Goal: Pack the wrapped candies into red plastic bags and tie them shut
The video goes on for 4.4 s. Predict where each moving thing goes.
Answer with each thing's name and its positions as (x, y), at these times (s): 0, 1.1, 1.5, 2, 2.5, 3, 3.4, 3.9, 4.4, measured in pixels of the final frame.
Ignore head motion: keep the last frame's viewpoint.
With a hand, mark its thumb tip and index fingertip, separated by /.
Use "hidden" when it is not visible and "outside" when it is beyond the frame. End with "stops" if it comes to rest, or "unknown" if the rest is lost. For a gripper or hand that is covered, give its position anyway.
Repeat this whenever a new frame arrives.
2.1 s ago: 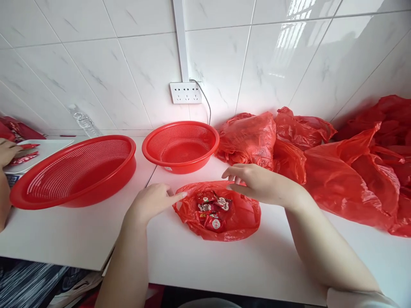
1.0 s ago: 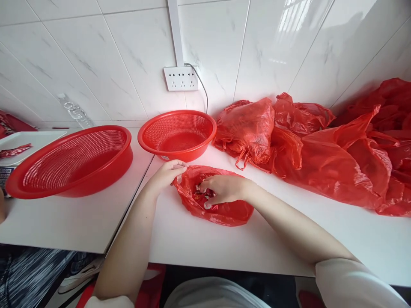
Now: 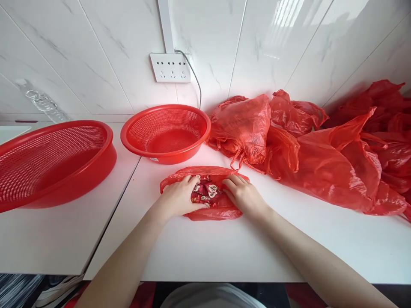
red plastic bag: (207, 195) (210, 193) (210, 193) (210, 193) (211, 193) (211, 199) (216, 210) (245, 190) (241, 187)
dark red wrapped candy: (213, 191) (222, 183) (216, 188) (215, 188) (216, 188) (216, 188) hidden hidden hidden
left hand: (207, 204)/(201, 185) (198, 176)/(198, 184) (205, 198)/(204, 195) (209, 190)/(202, 192) (192, 180)/(194, 175) (173, 194)/(156, 203) (155, 142)/(153, 140) (192, 121)/(182, 80) (208, 144)/(198, 130)
right hand: (225, 188)/(223, 186) (230, 180)/(223, 181) (228, 196)/(214, 191) (223, 196)/(215, 191) (229, 191)/(221, 183) (253, 180)/(255, 169) (262, 165)/(255, 150) (294, 102)/(273, 111) (283, 110)/(266, 119)

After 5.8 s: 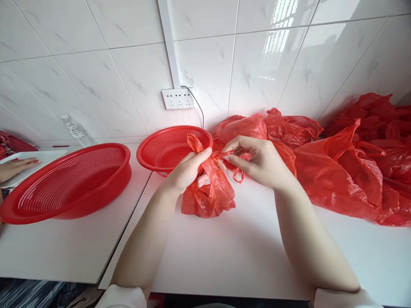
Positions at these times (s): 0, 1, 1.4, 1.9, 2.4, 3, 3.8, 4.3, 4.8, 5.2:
red plastic bag: (208, 188) (215, 192) (222, 192) (212, 184) (227, 177) (232, 178) (238, 188) outside outside outside
large red bag of spare bags: (337, 175) (337, 175) (337, 175) (337, 175) (337, 175) (337, 175) (337, 175) (337, 175) (337, 175) (332, 168)
left hand: (214, 149)/(218, 171) (219, 183)/(229, 178) (209, 164)/(218, 164) (209, 158)/(214, 141) (201, 152)/(188, 170) (191, 171)/(177, 185) (199, 152)/(186, 166) unknown
right hand: (229, 157)/(224, 156) (229, 144)/(216, 147) (219, 166)/(211, 165) (235, 139)/(239, 144) (249, 129)/(264, 144) (267, 124)/(290, 144) unknown

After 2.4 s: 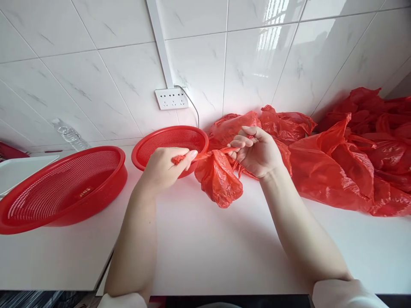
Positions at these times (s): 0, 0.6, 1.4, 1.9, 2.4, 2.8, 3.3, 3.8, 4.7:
red plastic bag: (218, 177) (224, 177) (232, 188) outside outside outside outside outside hidden
large red bag of spare bags: (331, 169) (331, 169) (331, 169) (331, 169) (331, 169) (326, 163) (320, 155) (318, 172) (348, 172)
left hand: (195, 153)/(182, 171) (186, 172)/(172, 187) (193, 153)/(181, 167) unknown
right hand: (242, 127)/(257, 142) (260, 122)/(283, 141) unknown

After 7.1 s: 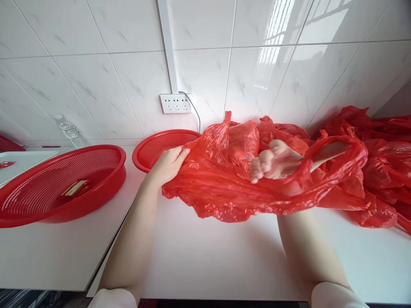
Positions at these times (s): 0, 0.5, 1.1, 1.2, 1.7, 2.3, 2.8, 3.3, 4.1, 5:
red plastic bag: (231, 184) (217, 184) (219, 177) (214, 181) (222, 195) (218, 216) (205, 213) (201, 213) (201, 209) (199, 202)
left hand: (191, 149)/(186, 162) (168, 143)/(166, 157) (189, 153)/(195, 151) (191, 157)/(198, 148) (197, 195)/(196, 199) (190, 214)/(193, 212) (186, 208)/(185, 207) (174, 217)/(173, 211) (193, 214)/(194, 200) (185, 215)/(194, 188)
right hand: (284, 166)/(259, 169) (305, 149)/(282, 153) (224, 174)/(213, 169) (224, 184)/(212, 170) (225, 213)/(213, 190) (208, 214)/(208, 218) (205, 204)/(201, 203) (231, 204)/(227, 201) (230, 220)/(210, 193) (221, 212)/(206, 184)

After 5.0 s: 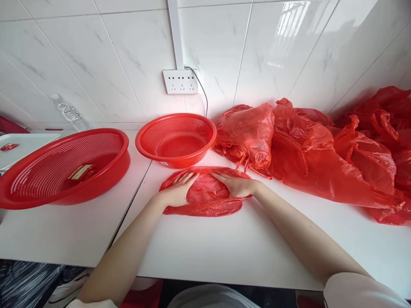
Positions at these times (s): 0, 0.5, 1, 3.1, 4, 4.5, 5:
red plastic bag: (205, 192) (202, 193) (207, 203) stops
small red colander: (176, 139) (176, 139) (176, 144) (177, 137) (191, 114) stops
large red colander: (66, 168) (66, 168) (60, 173) (71, 174) stops
red and gold wrapped candy: hidden hidden hidden (173, 151) (173, 151) (215, 160) (218, 161)
left hand: (190, 202)/(199, 176) (173, 161)/(180, 169) (115, 171)/(111, 164) (163, 160)/(166, 156) (182, 170)/(182, 169) stops
right hand: (227, 201)/(212, 172) (227, 203)/(211, 180) (198, 160)/(199, 150) (156, 205)/(149, 196) (221, 167)/(216, 159) (216, 163)/(213, 162) (219, 160)/(218, 161)

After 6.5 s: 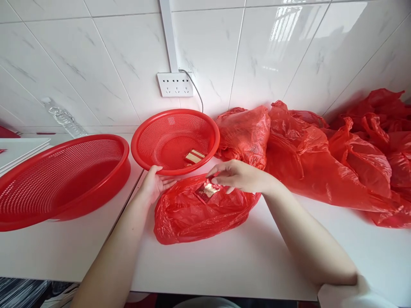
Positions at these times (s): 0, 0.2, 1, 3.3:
small red colander: (175, 142) (177, 141) (205, 123) (184, 139)
red and gold wrapped candy: (207, 190) (206, 202) (206, 202) hidden
left hand: (164, 168)/(174, 168) (165, 171)/(170, 168) (178, 179)/(185, 173) (172, 172)/(175, 166)
right hand: (214, 182)/(207, 181) (219, 173)/(214, 169) (200, 182)/(199, 172) (233, 286)/(201, 286)

